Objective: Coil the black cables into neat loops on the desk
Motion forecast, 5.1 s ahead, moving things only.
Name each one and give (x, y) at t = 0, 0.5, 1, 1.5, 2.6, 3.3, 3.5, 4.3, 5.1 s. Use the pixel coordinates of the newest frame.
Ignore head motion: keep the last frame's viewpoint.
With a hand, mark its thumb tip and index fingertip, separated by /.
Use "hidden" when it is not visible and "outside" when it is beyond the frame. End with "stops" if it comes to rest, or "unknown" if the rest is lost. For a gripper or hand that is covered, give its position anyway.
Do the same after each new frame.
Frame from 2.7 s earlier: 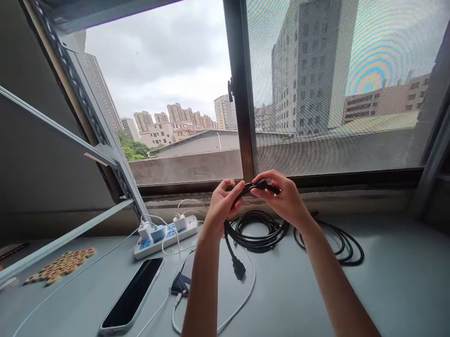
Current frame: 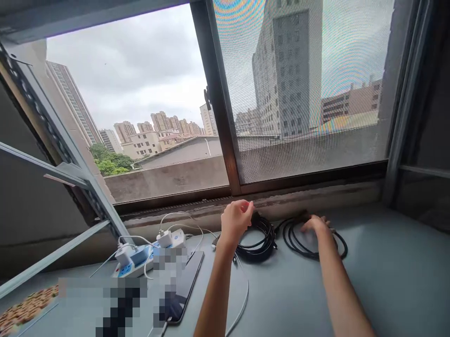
black cable: (313, 238) (307, 245) (347, 217) (327, 203) (267, 233) (242, 195) (236, 210) hidden (253, 220)
left hand: (253, 203)/(254, 215) (239, 196)/(242, 209) (274, 265)/(262, 245) (255, 208)/(254, 200) (247, 203)/(258, 214) (254, 202)/(252, 180) (224, 195)/(218, 172) (160, 187)/(159, 175) (185, 188)/(206, 217)
right hand: (303, 221)/(309, 217) (306, 206)/(307, 204) (338, 188)/(337, 176) (315, 170)/(312, 163) (267, 176)/(262, 173) (253, 186)/(256, 209) (292, 160)/(291, 186) (339, 158)/(335, 184) (297, 179)/(290, 155)

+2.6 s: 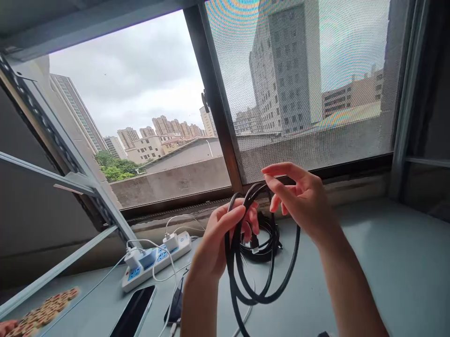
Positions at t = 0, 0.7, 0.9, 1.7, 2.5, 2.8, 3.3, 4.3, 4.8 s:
black cable: (262, 239) (240, 200) (237, 215) (226, 191) (253, 226) (245, 209) (256, 217) (231, 207) (256, 204)
left hand: (247, 206)/(258, 216) (254, 205)/(251, 183) (224, 198)/(217, 176) (162, 193)/(161, 182) (186, 193)/(209, 220) (219, 195)/(240, 211) (237, 199)/(254, 207) (217, 188)/(214, 217) (259, 206)/(265, 227)
right hand: (266, 178)/(261, 175) (253, 189)/(256, 211) (291, 161)/(290, 187) (338, 157)/(335, 183) (295, 180)/(288, 156) (265, 195)/(257, 172) (258, 201)/(249, 178) (246, 189)/(248, 173) (260, 193)/(264, 195)

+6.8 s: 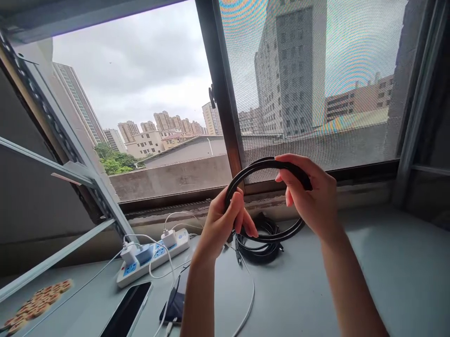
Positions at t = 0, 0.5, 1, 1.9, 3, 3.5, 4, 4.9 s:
black cable: (269, 197) (271, 193) (252, 191) (261, 192) (263, 196) (253, 203) (260, 233) (260, 235)
left hand: (241, 191)/(244, 205) (251, 190)/(241, 232) (231, 191)/(224, 231) (229, 185)/(221, 223) (234, 185)/(231, 220) (233, 194)/(233, 207) (245, 229)/(240, 226) (235, 240)/(232, 237)
right hand: (282, 172)/(275, 162) (282, 170)/(284, 159) (267, 178)/(270, 157) (277, 176)/(287, 186) (285, 183)/(284, 204) (262, 184)/(261, 173) (264, 216)/(264, 214) (278, 217)/(280, 214)

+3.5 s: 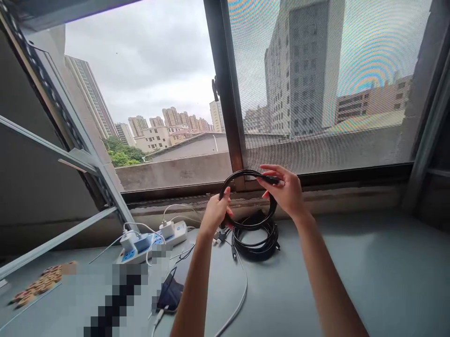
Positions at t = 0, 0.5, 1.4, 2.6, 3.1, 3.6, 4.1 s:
black cable: (249, 198) (256, 230) stops
left hand: (230, 189)/(230, 202) (242, 226)/(237, 222) (230, 235)/(229, 233) (238, 250)/(233, 242) (238, 250)/(234, 242) (232, 248)/(232, 242) (229, 250)/(233, 244)
right hand: (259, 180)/(260, 169) (262, 213)/(262, 212) (277, 216)/(279, 212) (274, 222)/(277, 217) (275, 223)/(277, 219) (273, 221)/(277, 218) (266, 226)/(270, 222)

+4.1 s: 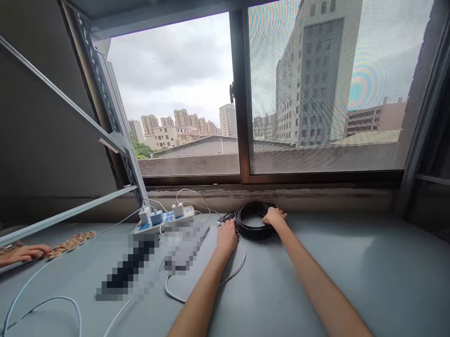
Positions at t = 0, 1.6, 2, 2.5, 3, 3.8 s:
black cable: (255, 218) (294, 216) (318, 215) (315, 224) (314, 225) (316, 228)
bundle of coiled black cables: (255, 223) (294, 222) (316, 220) (314, 230) (313, 231) (316, 233)
left hand: (229, 231)/(233, 227) (267, 244)/(259, 240) (255, 237)/(254, 228) (244, 232)/(238, 219) (233, 234)/(233, 229) (210, 237)/(191, 227)
right hand: (264, 216)/(269, 213) (270, 213)/(274, 213) (289, 206)/(290, 208) (281, 220)/(285, 219) (282, 226)/(286, 223) (283, 227)/(286, 225)

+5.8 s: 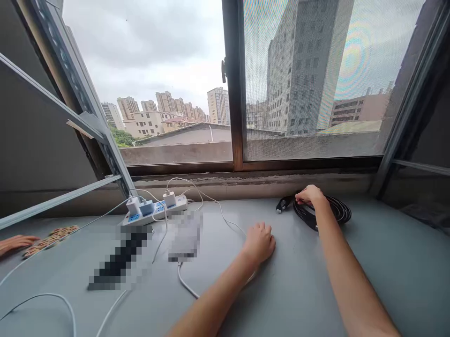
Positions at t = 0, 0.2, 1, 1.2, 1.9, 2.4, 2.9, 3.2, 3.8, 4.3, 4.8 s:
black cable: (324, 209) (325, 209) (327, 208) (327, 208) (327, 210) (337, 192) (379, 179) (325, 198) (293, 210) (274, 200) (255, 184)
left hand: (272, 237)/(270, 237) (272, 237)/(269, 236) (271, 236)/(268, 236) (270, 235)/(268, 235) (270, 234)/(268, 235) (270, 234)/(268, 235) (270, 235)/(268, 235) (270, 236)/(268, 236) (250, 198)/(253, 201) (255, 140)/(266, 150) (225, 135)/(228, 144)

